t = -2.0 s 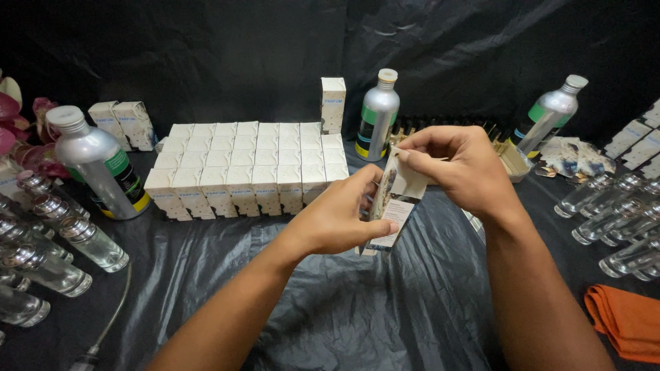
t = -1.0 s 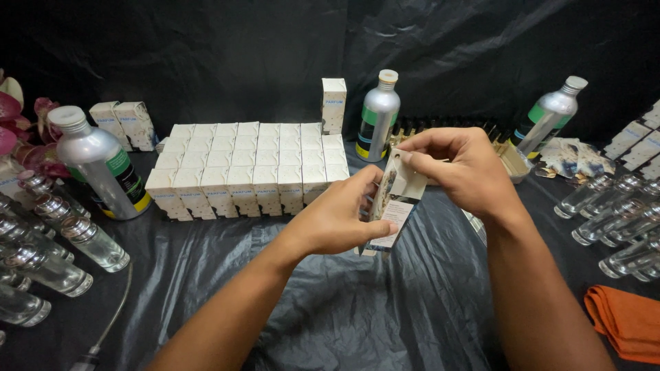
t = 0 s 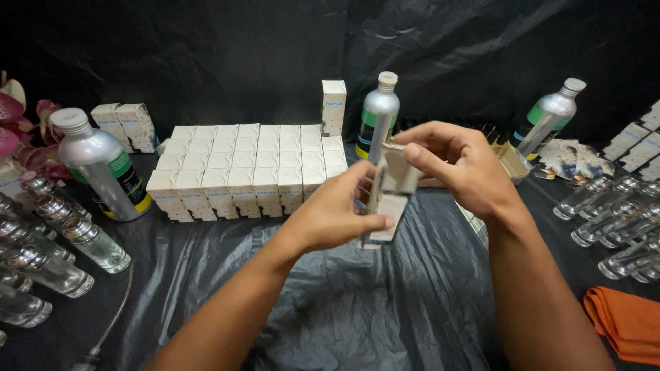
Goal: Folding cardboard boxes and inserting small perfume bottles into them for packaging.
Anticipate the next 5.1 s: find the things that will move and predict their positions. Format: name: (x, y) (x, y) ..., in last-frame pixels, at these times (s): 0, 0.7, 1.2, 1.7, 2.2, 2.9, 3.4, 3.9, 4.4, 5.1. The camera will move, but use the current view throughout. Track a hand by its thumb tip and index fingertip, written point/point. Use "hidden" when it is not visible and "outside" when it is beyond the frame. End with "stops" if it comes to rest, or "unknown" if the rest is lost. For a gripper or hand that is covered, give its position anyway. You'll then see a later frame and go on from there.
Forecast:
left hand: (391, 223)/(386, 186) (392, 223)/(387, 165) (378, 234)/(382, 197) (397, 228)/(388, 194) (393, 229)/(391, 181) (392, 230)/(391, 184) (393, 229)/(390, 184) (395, 225)/(390, 189) (396, 219)/(381, 154) (398, 205)/(396, 162)
right hand: (400, 153)/(391, 138) (398, 217)/(387, 162) (424, 130)/(404, 151) (401, 157)/(397, 147) (399, 162)/(393, 151) (409, 166)/(396, 153) (408, 167)/(393, 154) (408, 169)/(394, 155) (422, 135)/(429, 124) (429, 131)/(426, 112)

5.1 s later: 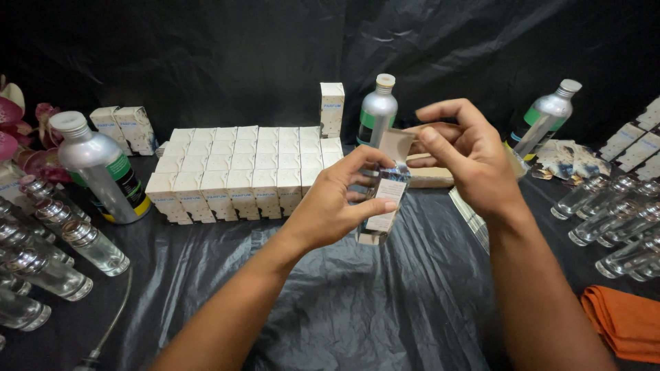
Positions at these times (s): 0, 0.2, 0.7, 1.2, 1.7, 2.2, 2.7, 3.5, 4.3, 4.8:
printed perfume carton: (384, 199) (382, 205) (379, 205) (380, 205) (400, 194) (430, 194) (431, 192) (405, 208) (348, 235) (351, 238)
small black-capped perfume bottle: hidden hidden hidden hidden hidden hidden (450, 147) (447, 131) hidden hidden
left hand: (395, 206)/(394, 163) (394, 204)/(389, 163) (389, 203)/(373, 160) (393, 198)/(387, 161) (395, 205)/(374, 155) (426, 219)/(421, 190) (433, 211)/(426, 185) (406, 233)/(396, 204) (356, 258)/(343, 229) (355, 258)/(345, 226)
right hand: (426, 133)/(422, 113) (403, 151)/(399, 143) (397, 168)/(395, 157) (396, 176)/(392, 170) (415, 205)/(412, 143) (451, 121)/(455, 117) (450, 146)/(445, 135) (466, 121)/(463, 108) (354, 224)/(353, 218) (355, 235)/(348, 196)

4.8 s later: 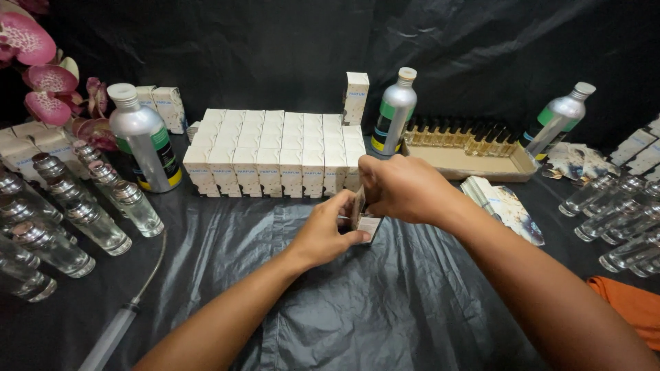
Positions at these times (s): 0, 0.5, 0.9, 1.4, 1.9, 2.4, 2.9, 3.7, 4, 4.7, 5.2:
printed perfume carton: (366, 218) (365, 214) (366, 215) (367, 216) (363, 217) (366, 213) (367, 216) (327, 84) (332, 92) stops
left hand: (369, 237)/(360, 208) (368, 232)/(355, 183) (370, 228)/(362, 193) (367, 221)/(368, 202) (367, 222)/(357, 203) (358, 212)/(359, 198) (367, 225)/(362, 190) (322, 89)/(320, 59) (328, 96)/(327, 67) (328, 97)/(330, 70) (331, 102)/(330, 69)
right hand: (371, 214)/(366, 179) (372, 185)/(380, 176) (381, 217)/(377, 200) (395, 182)/(388, 168) (371, 207)/(373, 204) (378, 211)/(368, 203) (388, 193)/(381, 201) (360, 98)/(354, 63) (360, 99)/(353, 70) (361, 101)/(351, 72) (365, 101)/(353, 70)

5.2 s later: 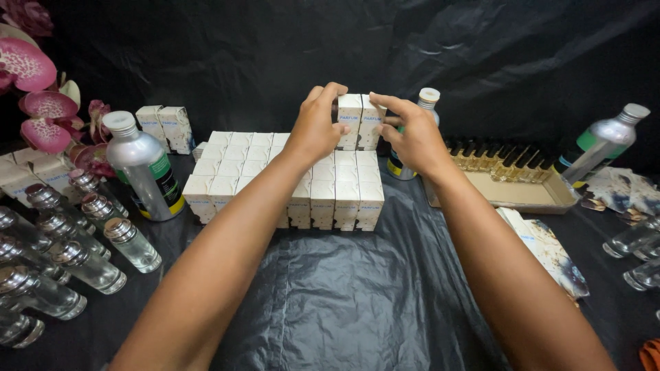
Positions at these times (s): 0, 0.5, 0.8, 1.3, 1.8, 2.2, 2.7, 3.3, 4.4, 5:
printed perfume carton: (554, 256) (554, 256) (554, 256) (554, 256) (550, 257) (566, 229) (474, 205) (400, 197) (398, 206) (399, 209)
left hand: (346, 128)/(346, 93) (370, 98)/(369, 97) (470, 144)/(469, 142) (534, 252)/(534, 253) (529, 260)/(529, 259) (565, 236)/(538, 211) (489, 226)/(466, 170) (401, 194)/(395, 199) (389, 200)/(387, 200) (384, 205)/(384, 204)
right hand: (383, 128)/(371, 95) (395, 123)/(389, 96) (465, 151)/(467, 149) (544, 251)/(553, 239) (542, 268)/(561, 259) (577, 238)/(594, 237) (483, 258)/(490, 159) (405, 199)/(440, 139) (394, 204)/(400, 188) (396, 205)/(416, 199)

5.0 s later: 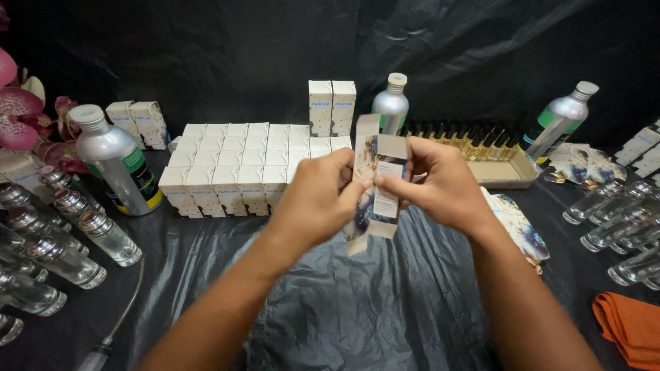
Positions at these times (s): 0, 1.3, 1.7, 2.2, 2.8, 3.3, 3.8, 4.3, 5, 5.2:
printed perfume carton: (376, 183) (380, 204) (383, 210) (387, 212) (387, 211) (388, 211) (387, 211) (383, 204) (390, 205) (385, 200)
left hand: (363, 181)/(363, 181) (381, 230)/(379, 193) (380, 231)/(380, 195) (385, 234)/(381, 197) (386, 233)/(380, 197) (385, 235)/(380, 200) (383, 234)/(379, 199) (384, 229)/(376, 192) (379, 226)/(380, 172) (379, 227)/(387, 175)
right hand: (374, 182)/(393, 175) (421, 129)/(401, 138) (390, 160)/(385, 153) (392, 164)/(388, 157) (391, 162)/(387, 157) (393, 163)/(389, 158) (393, 166)/(387, 158) (399, 159)/(389, 143) (386, 223)/(380, 161) (385, 211)/(383, 146)

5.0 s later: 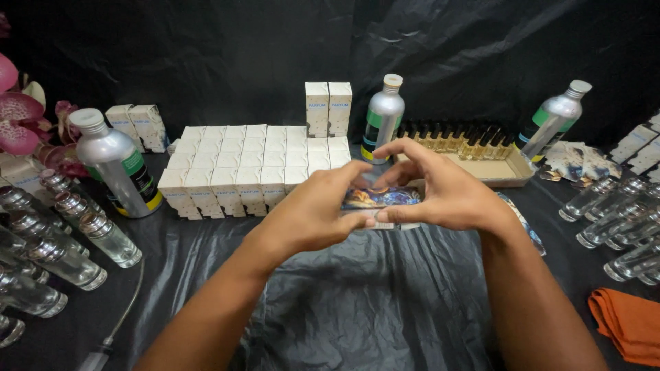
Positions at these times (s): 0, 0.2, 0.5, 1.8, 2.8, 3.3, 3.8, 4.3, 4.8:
printed perfume carton: (384, 203) (379, 198) (377, 200) (382, 213) (382, 214) (382, 211) (377, 183) (376, 192) (373, 196)
left hand: (373, 224)/(374, 171) (374, 224)/(380, 173) (374, 226)/(376, 193) (393, 231)/(382, 199) (393, 231)/(382, 199) (389, 238)/(379, 195) (388, 209)/(362, 137) (389, 207)/(385, 161) (384, 203)/(369, 150)
right hand: (380, 221)/(374, 160) (378, 209)/(376, 145) (403, 135)/(386, 147) (393, 162)/(385, 155) (390, 164)/(384, 158) (397, 166)/(391, 149) (406, 145)/(400, 137) (409, 148)/(406, 129) (394, 153)/(389, 139)

